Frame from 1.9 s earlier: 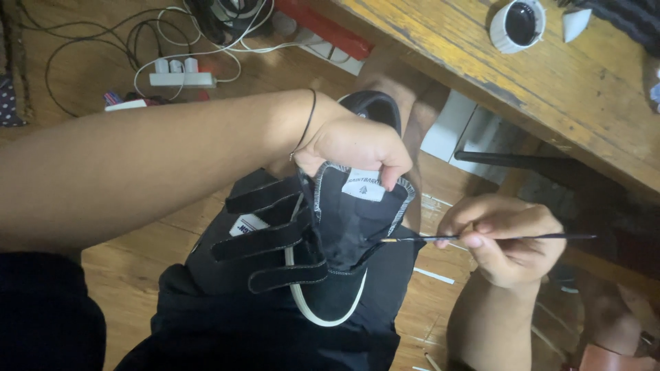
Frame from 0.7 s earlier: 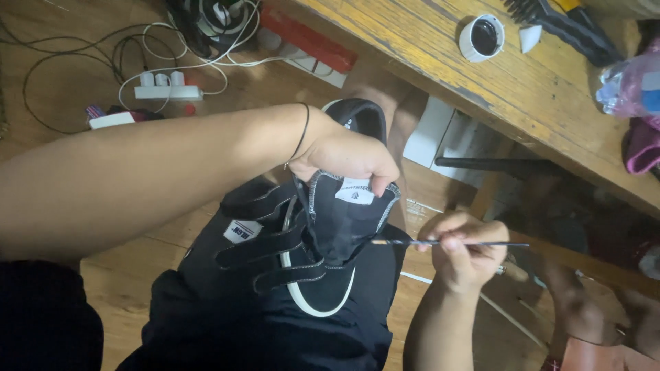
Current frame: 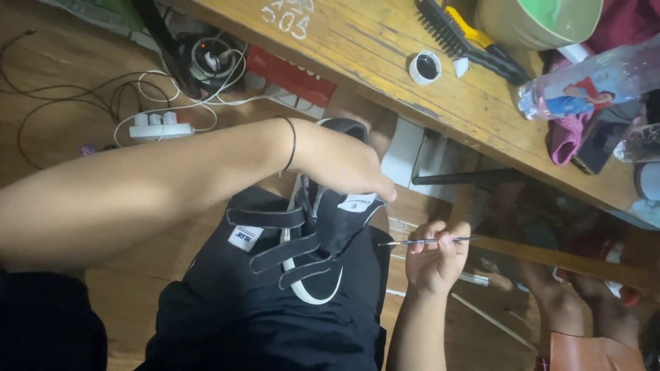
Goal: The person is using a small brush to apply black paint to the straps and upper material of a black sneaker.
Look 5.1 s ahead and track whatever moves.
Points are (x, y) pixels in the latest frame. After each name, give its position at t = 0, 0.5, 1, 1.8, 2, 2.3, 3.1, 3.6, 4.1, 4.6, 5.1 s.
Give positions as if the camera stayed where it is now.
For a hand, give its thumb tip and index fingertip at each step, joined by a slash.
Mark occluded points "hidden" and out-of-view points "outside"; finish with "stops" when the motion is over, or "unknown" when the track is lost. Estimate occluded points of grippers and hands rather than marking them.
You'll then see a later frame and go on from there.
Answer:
thin black paintbrush: (425, 241) (429, 242) (419, 235) (409, 222) (407, 224) (405, 221) (404, 222) (412, 228) (508, 142) (486, 107) (486, 108)
left hand: (395, 200)/(368, 198) outside outside (162, 205)/(167, 198) (139, 151)/(171, 171) (197, 158)/(233, 146) (381, 225)/(343, 221) (384, 231)/(347, 227) (385, 217)/(362, 223) (378, 211)/(360, 218) (378, 211)/(360, 219)
right hand: (447, 238)/(450, 239) (444, 238)/(441, 246) (434, 231)/(433, 237) (424, 220)/(422, 220) (424, 216)/(423, 217) (421, 215)/(420, 222) (412, 223)/(413, 220) (419, 234)/(423, 228) (504, 142)/(520, 156) (481, 105)/(488, 111) (481, 106)/(489, 113)

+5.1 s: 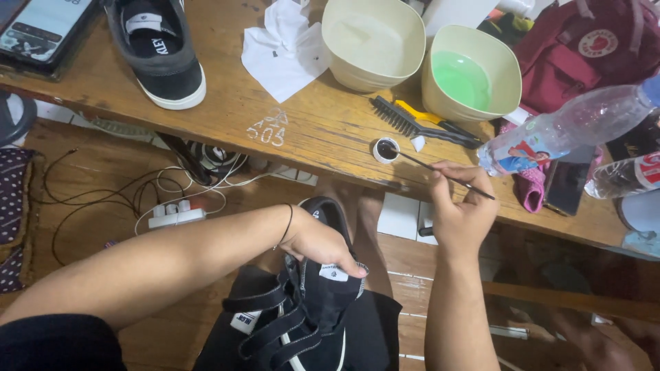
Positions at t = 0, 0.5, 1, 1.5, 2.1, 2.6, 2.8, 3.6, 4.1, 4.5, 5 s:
thin black paintbrush: (438, 171) (480, 208) (407, 303) (406, 301) (403, 304) (403, 304) (406, 304) (486, 275) (447, 166) (478, 176) (489, 221)
left hand: (363, 274)/(350, 283) (361, 273)/(350, 284) (358, 266)/(349, 266) (359, 267)/(350, 255) (359, 268)/(351, 257) (358, 268)/(352, 255) (358, 267)/(351, 260) (360, 262)/(349, 280) (354, 261)/(348, 268) (358, 267)/(350, 274) (368, 277)/(354, 284)
right hand: (435, 170)/(442, 175) (480, 211)/(496, 217) (409, 304)/(418, 304) (397, 301)/(409, 306) (398, 305)/(409, 310) (398, 304)/(407, 310) (397, 305)/(406, 310) (465, 275)/(480, 277) (438, 162)/(446, 166) (476, 171)/(489, 180) (490, 227)/(499, 226)

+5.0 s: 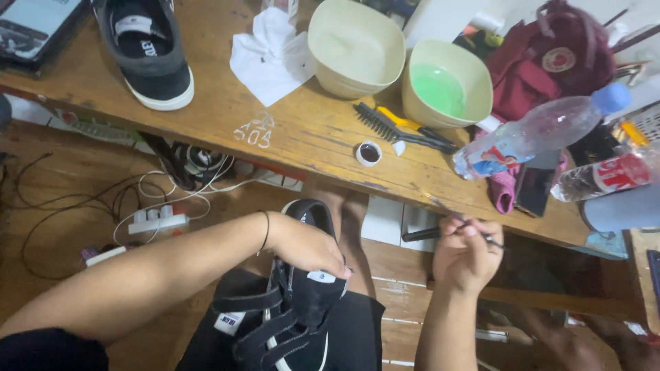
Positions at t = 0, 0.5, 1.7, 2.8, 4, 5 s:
thin black paintbrush: (466, 223) (389, 216) (323, 122) (314, 119) stops
clear water bottle with blue cap: (538, 134) (538, 134) (475, 175) (429, 165) (484, 150) (536, 146)
left hand: (352, 275)/(339, 283) (394, 232)/(412, 235) (318, 103)/(330, 131) (308, 99)/(325, 125) (307, 98)/(323, 125) (314, 110)/(330, 130)
right hand: (467, 228)/(475, 227) (404, 242)/(404, 228) (457, 209)/(490, 170) (457, 197)/(453, 155) (456, 186)/(492, 143) (477, 164)/(536, 135)

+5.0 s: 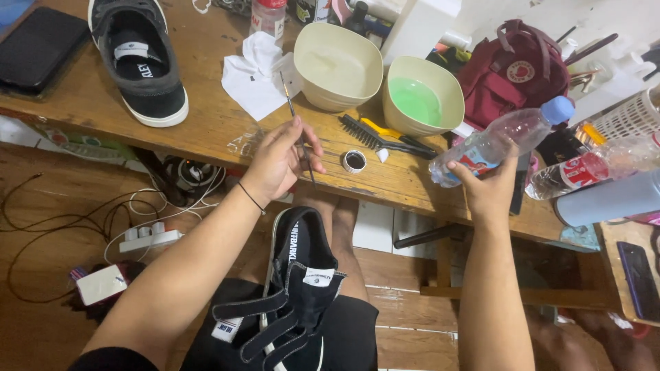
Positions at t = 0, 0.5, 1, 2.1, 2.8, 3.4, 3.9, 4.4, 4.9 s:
thin black paintbrush: (298, 129) (342, 153) (436, 184) (398, 164) (398, 165) (396, 168) (394, 173) stops
left hand: (297, 118)/(312, 137) (345, 141)/(369, 151) (365, 195)/(361, 192) (351, 179)/(344, 149) (351, 181)/(346, 148) (350, 183)/(346, 151) stops
right hand: (451, 165)/(502, 135) (391, 208)/(405, 211) (445, 214)/(445, 208) (395, 164)/(400, 163) (399, 163)/(399, 166) (397, 169)/(397, 172) (392, 173)/(391, 177) (395, 173)/(395, 180) (393, 175)/(394, 184)

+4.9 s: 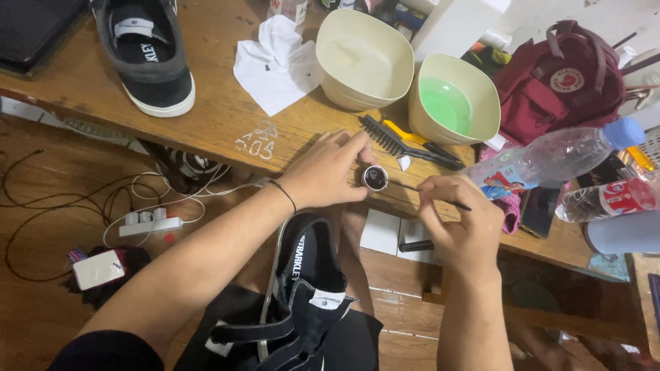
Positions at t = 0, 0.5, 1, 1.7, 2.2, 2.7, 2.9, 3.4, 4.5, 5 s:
thin black paintbrush: (423, 192) (422, 193) (419, 203) (436, 200) (438, 204) (439, 202) (441, 196) (440, 188) (442, 176) (443, 180)
left hand: (367, 196)/(366, 158) (367, 196)/(365, 157) (368, 196)/(365, 157) (369, 195)/(364, 157) (367, 194)/(363, 157) (366, 193)/(361, 156) (366, 191)/(361, 156) (363, 192)/(352, 152) (201, 276)/(205, 277) (198, 224)/(203, 223)
right hand: (419, 190)/(420, 200) (418, 194)/(419, 204) (414, 197)/(416, 206) (431, 199)/(435, 206) (437, 201)/(446, 207) (445, 199)/(455, 206) (448, 193)/(456, 201) (445, 184)/(451, 190) (446, 168)/(453, 176) (442, 172)/(447, 181)

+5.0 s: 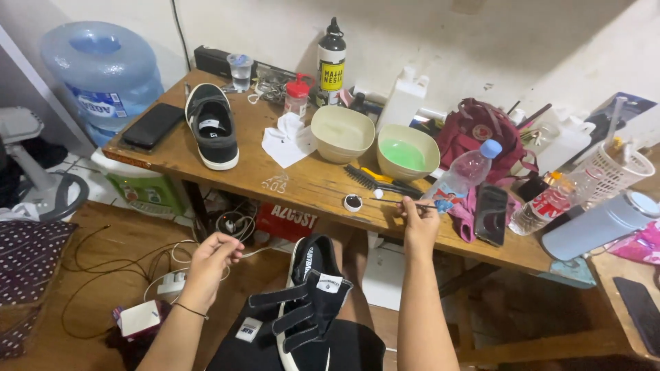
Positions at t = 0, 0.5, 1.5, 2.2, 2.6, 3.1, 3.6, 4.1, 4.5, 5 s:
left hand: (235, 242)/(238, 242) (267, 230)/(269, 230) (353, 214)/(346, 190) (350, 211)/(351, 188) (352, 215)/(346, 190) (246, 263)/(235, 261) (279, 319)/(271, 313) (296, 342)/(274, 322) (293, 344)/(276, 320) (314, 247)/(312, 247)

